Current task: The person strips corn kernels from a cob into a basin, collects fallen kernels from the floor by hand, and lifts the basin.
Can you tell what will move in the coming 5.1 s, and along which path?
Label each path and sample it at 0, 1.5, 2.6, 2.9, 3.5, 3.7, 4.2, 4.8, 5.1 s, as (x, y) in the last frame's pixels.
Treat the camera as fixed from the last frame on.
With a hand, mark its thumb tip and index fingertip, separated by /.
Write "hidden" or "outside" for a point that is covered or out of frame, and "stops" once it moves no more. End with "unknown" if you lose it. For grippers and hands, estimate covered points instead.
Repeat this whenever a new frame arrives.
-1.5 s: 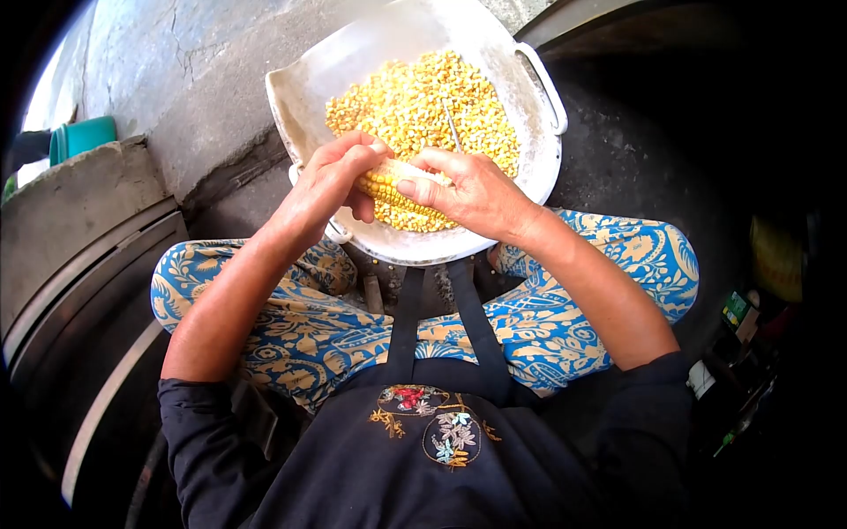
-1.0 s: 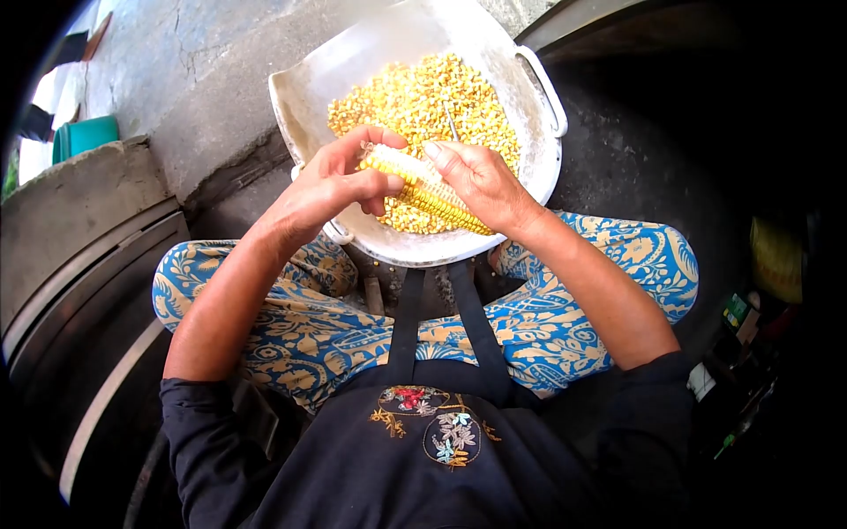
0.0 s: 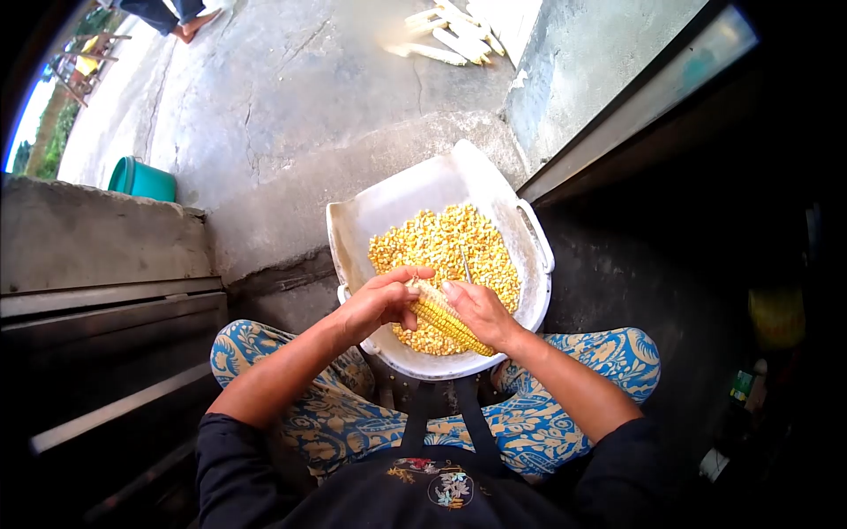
left hand: (414, 289)/(431, 279) (423, 284)/(417, 297) (433, 313)/(429, 296) (430, 307)/(425, 302) (417, 283)/(428, 283) (422, 280)/(418, 295) (418, 276)/(424, 281) (412, 278)/(411, 279) (416, 278)/(413, 278)
right hand: (446, 286)/(447, 302) (431, 300)/(439, 311) (441, 296)/(443, 308) (438, 301)/(440, 311) (448, 290)/(445, 299) (441, 295)/(439, 302) (436, 298)/(435, 307) (445, 289)/(443, 303) (439, 288)/(431, 307)

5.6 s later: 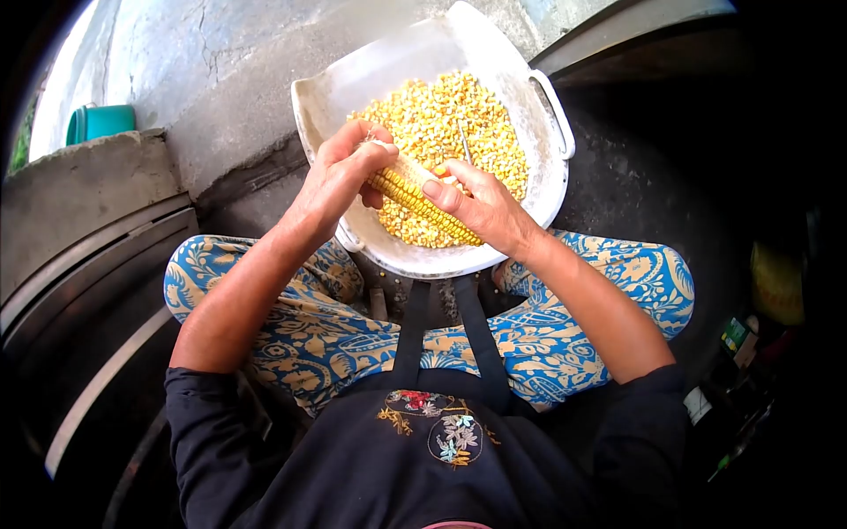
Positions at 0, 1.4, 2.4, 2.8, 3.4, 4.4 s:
corn cob: (418, 193) (410, 182) (406, 163) (408, 164) (416, 180) (419, 177)
left hand: (392, 148)/(391, 149) (378, 137)/(382, 142) (347, 126)/(358, 132) (351, 129)/(361, 134) (373, 139)/(380, 147) (375, 137)/(379, 147)
right hand: (430, 181)/(433, 189) (426, 200)/(445, 190) (478, 159)/(449, 157) (471, 157)/(455, 163) (456, 164)/(463, 183) (467, 153)/(443, 166)

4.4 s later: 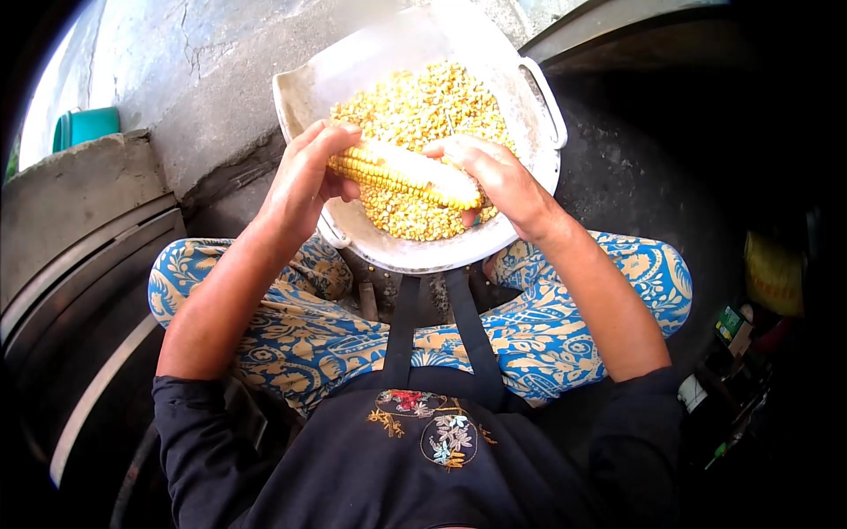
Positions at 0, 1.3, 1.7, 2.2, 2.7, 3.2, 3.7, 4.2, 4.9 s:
corn cob: (404, 172) (412, 186) (412, 190) (398, 166) (407, 164) (416, 165) (433, 170) (424, 152) (429, 151)
left hand: (356, 131)/(361, 140) (360, 204)/(372, 170) (362, 215)/(374, 184) (367, 205)/(372, 177) (375, 212)/(383, 179) (405, 236)/(412, 205) (402, 209)/(390, 181) (417, 230)/(425, 200) (431, 222)/(430, 194)
right hand: (455, 145)/(430, 159) (445, 197)/(442, 214) (436, 223)/(436, 226) (465, 141)/(441, 192) (448, 162)/(435, 195) (443, 155)/(423, 184) (425, 157)/(412, 198) (446, 146)/(430, 198) (439, 152)/(421, 191)

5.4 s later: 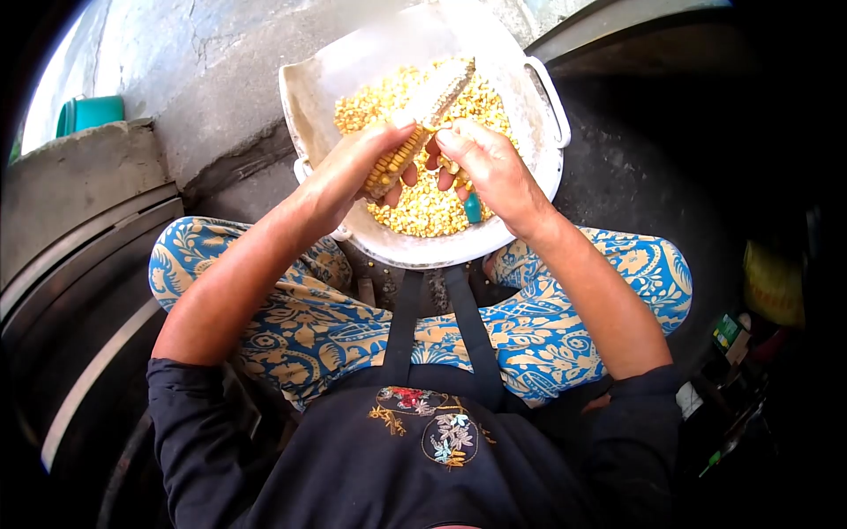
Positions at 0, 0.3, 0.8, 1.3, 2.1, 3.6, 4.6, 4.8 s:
corn cob: (417, 132) (409, 107) (427, 136) (409, 128) (404, 138) (400, 139) (411, 143) (409, 145)
left hand: (411, 127)/(421, 161) (384, 106)/(410, 112) (423, 139)/(426, 148) (415, 132)/(414, 118) (402, 108)/(394, 121) (384, 104)/(385, 112) (358, 103)/(372, 108) (359, 102)/(374, 108)
right hand: (442, 136)/(430, 152) (440, 162)/(436, 157) (445, 128)/(442, 155) (437, 134)/(435, 166) (449, 131)/(432, 162) (438, 152)/(446, 158) (455, 144)/(457, 160) (468, 132)/(458, 148)

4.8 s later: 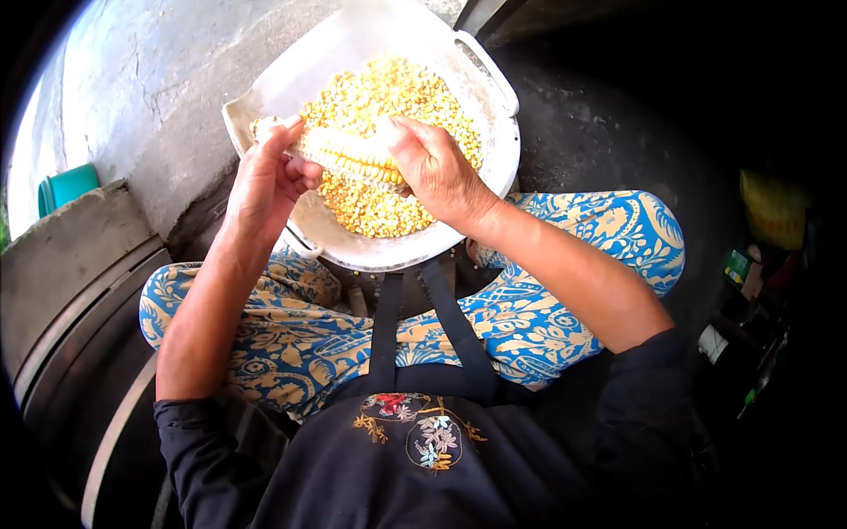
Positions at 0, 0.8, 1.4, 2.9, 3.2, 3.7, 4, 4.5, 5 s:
corn cob: (337, 153) (342, 161) (342, 164) (296, 122) (299, 178) hidden hidden hidden hidden
left hand: (284, 126)/(303, 126) (304, 128)/(320, 127) (311, 127)/(321, 137) (271, 104)/(278, 104) (315, 170)/(294, 158) (230, 16)/outside (354, 171)/(344, 154) (452, 186)/(445, 171) (427, 195)/(418, 181)
right hand: (382, 126)/(385, 144) (367, 137)/(380, 174) (368, 137)/(370, 162) (392, 136)/(388, 140) (394, 158)/(383, 154) (406, 145)/(401, 132) (405, 143)/(406, 131) (406, 136)/(410, 125) (419, 140)/(425, 128)

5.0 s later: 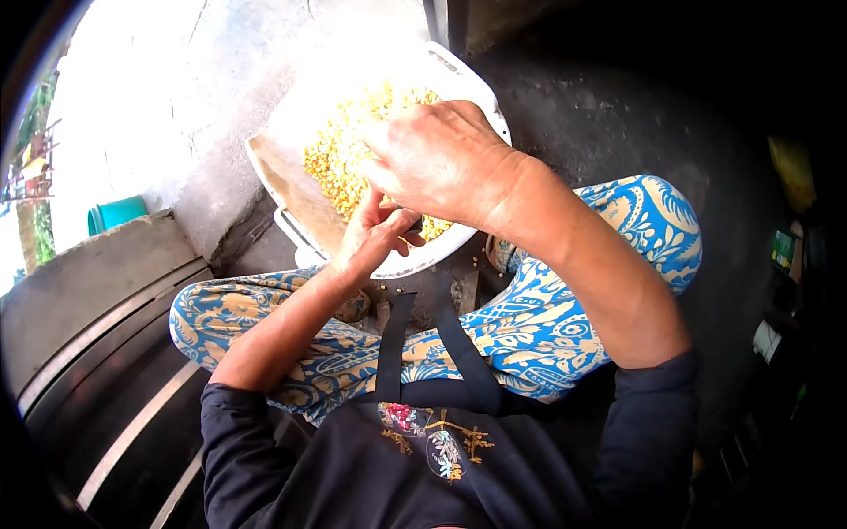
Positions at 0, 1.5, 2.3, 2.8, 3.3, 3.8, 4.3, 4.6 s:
left hand: (416, 208)/(411, 195) (173, 212)/(172, 200) (171, 260)/(171, 259) (171, 258)/(169, 257) (162, 253)/(163, 254) (167, 271)/(167, 273) (169, 282)/(168, 286) (145, 291)/(145, 295)
right hand: (376, 159)/(385, 145) (598, 179)/(593, 177) (552, 185)/(557, 184) (552, 175)/(551, 173) (613, 287)/(612, 286) (627, 334)/(629, 336) (627, 329)/(626, 332) (613, 333)/(613, 333)

